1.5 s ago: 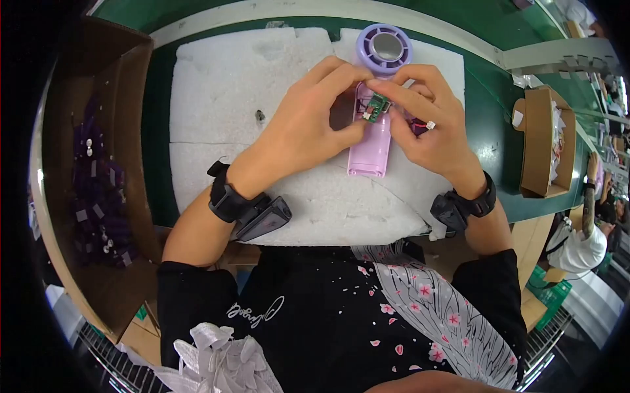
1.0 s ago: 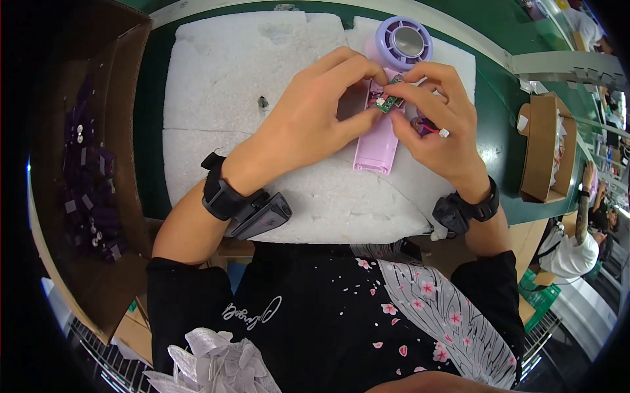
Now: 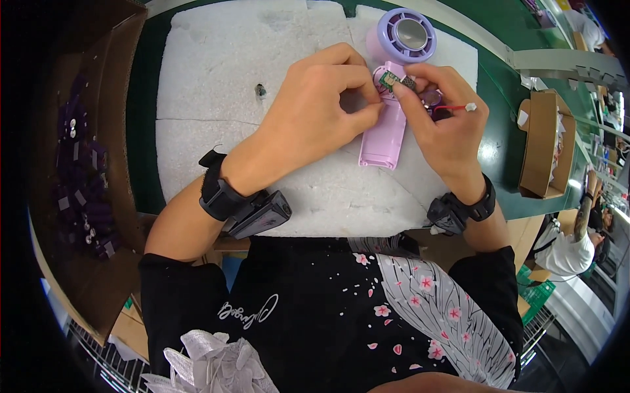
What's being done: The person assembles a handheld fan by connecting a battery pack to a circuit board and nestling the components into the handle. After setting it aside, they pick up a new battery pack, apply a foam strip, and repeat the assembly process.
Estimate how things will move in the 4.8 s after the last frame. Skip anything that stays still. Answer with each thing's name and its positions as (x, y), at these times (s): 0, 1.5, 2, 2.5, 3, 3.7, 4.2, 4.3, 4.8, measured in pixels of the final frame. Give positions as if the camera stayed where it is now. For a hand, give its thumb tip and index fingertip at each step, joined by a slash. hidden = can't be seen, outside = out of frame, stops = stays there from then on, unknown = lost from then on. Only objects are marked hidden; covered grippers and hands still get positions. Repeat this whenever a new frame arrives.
small green circuit board: (396, 83) (386, 94) (389, 94) (387, 94) (395, 95) (382, 90) stops
purple battery pack with wire lead: (433, 102) (434, 119) (436, 119) (434, 121) (437, 105) (425, 117) (427, 119) stops
left hand: (367, 107)/(363, 97) (372, 106)/(383, 78) (373, 108)/(383, 80) (373, 105)/(386, 80) (376, 96)/(400, 83) (365, 101)/(387, 82) (390, 93)/(392, 76) (385, 91)/(391, 78) (369, 105)/(392, 82)
right hand: (402, 90)/(410, 77) (404, 99)/(404, 87) (405, 99)/(406, 87) (400, 101)/(401, 88) (397, 103)/(412, 100) (413, 90)/(418, 107) (394, 107)/(400, 101) stops

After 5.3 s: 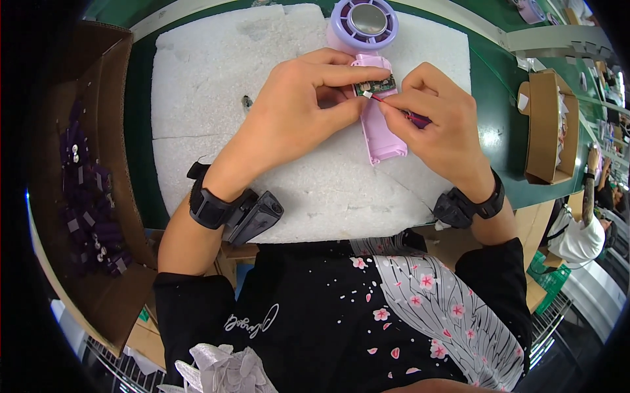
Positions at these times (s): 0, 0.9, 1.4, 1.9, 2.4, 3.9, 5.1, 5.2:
pink and lavender handheld fan body: (373, 77) (373, 76) (375, 75) (376, 88) (376, 86) (340, 60) (374, 65) (376, 64)
small green circuit board: (375, 86) (377, 87) (379, 85) (378, 100) (377, 98) (333, 71) (379, 76) (380, 75)
purple battery pack with wire lead: (419, 120) (415, 126) (419, 119) (424, 118) (415, 115) (420, 91) (388, 120) (390, 119)
left hand: (355, 103)/(383, 73) (357, 103)/(384, 74) (359, 100)/(386, 71) (364, 110)/(384, 88) (360, 109)/(381, 88) (318, 87)/(332, 62) (363, 84)/(372, 71) (366, 83)/(373, 72)
right hand: (388, 109)/(389, 102) (386, 116)/(390, 111) (389, 113)/(389, 105) (390, 110)/(387, 79) (384, 110)/(380, 74) (430, 145)/(365, 64) (391, 154)/(385, 104) (392, 153)/(388, 108)

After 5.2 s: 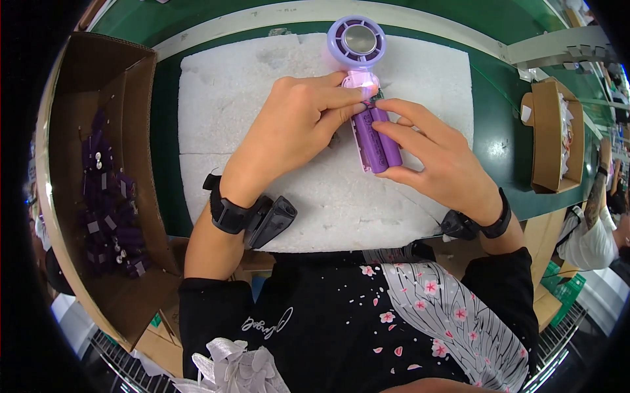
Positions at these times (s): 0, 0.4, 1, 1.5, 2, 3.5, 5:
pink and lavender handheld fan body: (363, 88) (363, 91) (359, 89) (371, 102) (371, 46) outside hidden
small green circuit board: (372, 97) (366, 103) (355, 100) (369, 115) (377, 49) hidden hidden
purple battery pack with wire lead: (378, 140) (376, 138) (372, 137) (381, 155) (382, 85) outside hidden
purple battery pack with foam strip: hidden hidden hidden hidden hidden (97, 115) (366, 104)
left hand: (359, 106)/(366, 94) (361, 119)/(370, 90) (354, 129)/(359, 88) (365, 140)/(372, 98) (342, 90)/(341, 58) (101, 113)/(101, 103) (349, 67)/(367, 69)
right hand: (388, 172)/(381, 129) (386, 169)/(387, 135) (364, 148)/(373, 111) (380, 141)/(381, 124) (391, 111)/(387, 66) (367, 95)/(364, 86) (384, 128)/(369, 87)

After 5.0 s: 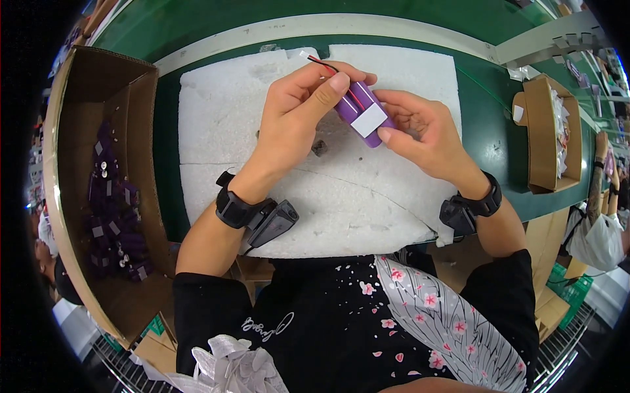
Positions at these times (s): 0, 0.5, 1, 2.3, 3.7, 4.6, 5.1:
purple battery pack with foam strip: (363, 112) (368, 109) (367, 113) (378, 116) (375, 114) (371, 109) (360, 120)
left hand: (344, 78)/(362, 78) (335, 74)/(353, 72) (336, 75)/(355, 66) (379, 148)/(388, 91) (382, 139)/(385, 85) (376, 138)/(379, 78) (366, 148)/(368, 94)
right hand: (382, 133)/(367, 95) (387, 127)/(372, 94) (389, 127)/(373, 94) (387, 149)/(393, 147) (387, 137)/(385, 139) (386, 133)/(387, 137) (378, 142)/(381, 142)

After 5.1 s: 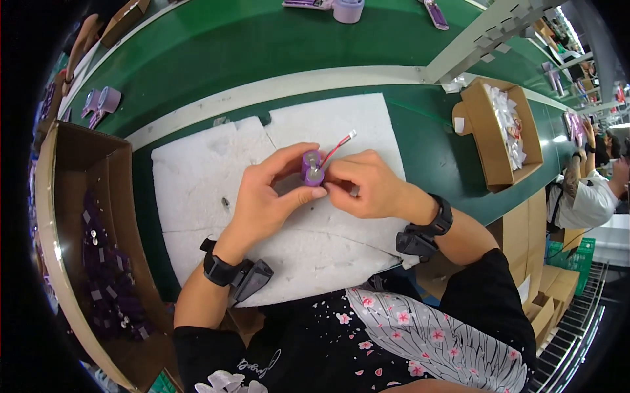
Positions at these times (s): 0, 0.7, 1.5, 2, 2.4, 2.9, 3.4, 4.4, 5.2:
purple battery pack with foam strip: (313, 170) (278, 155) (324, 152) stops
left hand: (322, 194)/(315, 145) (270, 139)/(284, 113) (310, 164)/(322, 138) (302, 161)/(316, 135) (300, 163)/(313, 134) (298, 157)/(310, 129) (302, 159)/(311, 137) stops
right hand: (333, 186)/(335, 185) (434, 74)/(423, 70) (353, 140)/(344, 136) (350, 137)/(342, 133) (350, 143)/(346, 138) (355, 137)/(350, 133) (353, 142)/(350, 141) (351, 145)/(346, 143) (358, 142)/(357, 141)

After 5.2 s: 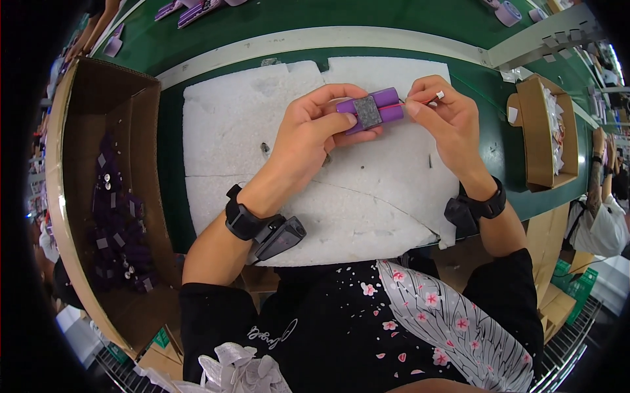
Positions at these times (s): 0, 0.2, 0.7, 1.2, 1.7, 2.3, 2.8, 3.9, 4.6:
purple battery pack with foam strip: (370, 110) (371, 114) (370, 114) (372, 118) (373, 118) (372, 118) (373, 119) (372, 124) (372, 125)
left hand: (351, 115)/(366, 95) (351, 115)/(366, 97) (352, 116)/(370, 94) (354, 118)/(374, 99) (351, 122)/(376, 100) (349, 121)/(375, 100) (352, 121)/(375, 101) (350, 128)/(377, 107) (352, 126)/(376, 108)
right hand: (411, 108)/(411, 106) (410, 110)/(410, 107) (408, 111)/(409, 109) (405, 115)/(405, 113) (410, 111)/(410, 108) (407, 113)/(407, 110) (408, 115)/(407, 114) (399, 126)/(398, 122) (395, 128)/(392, 124)

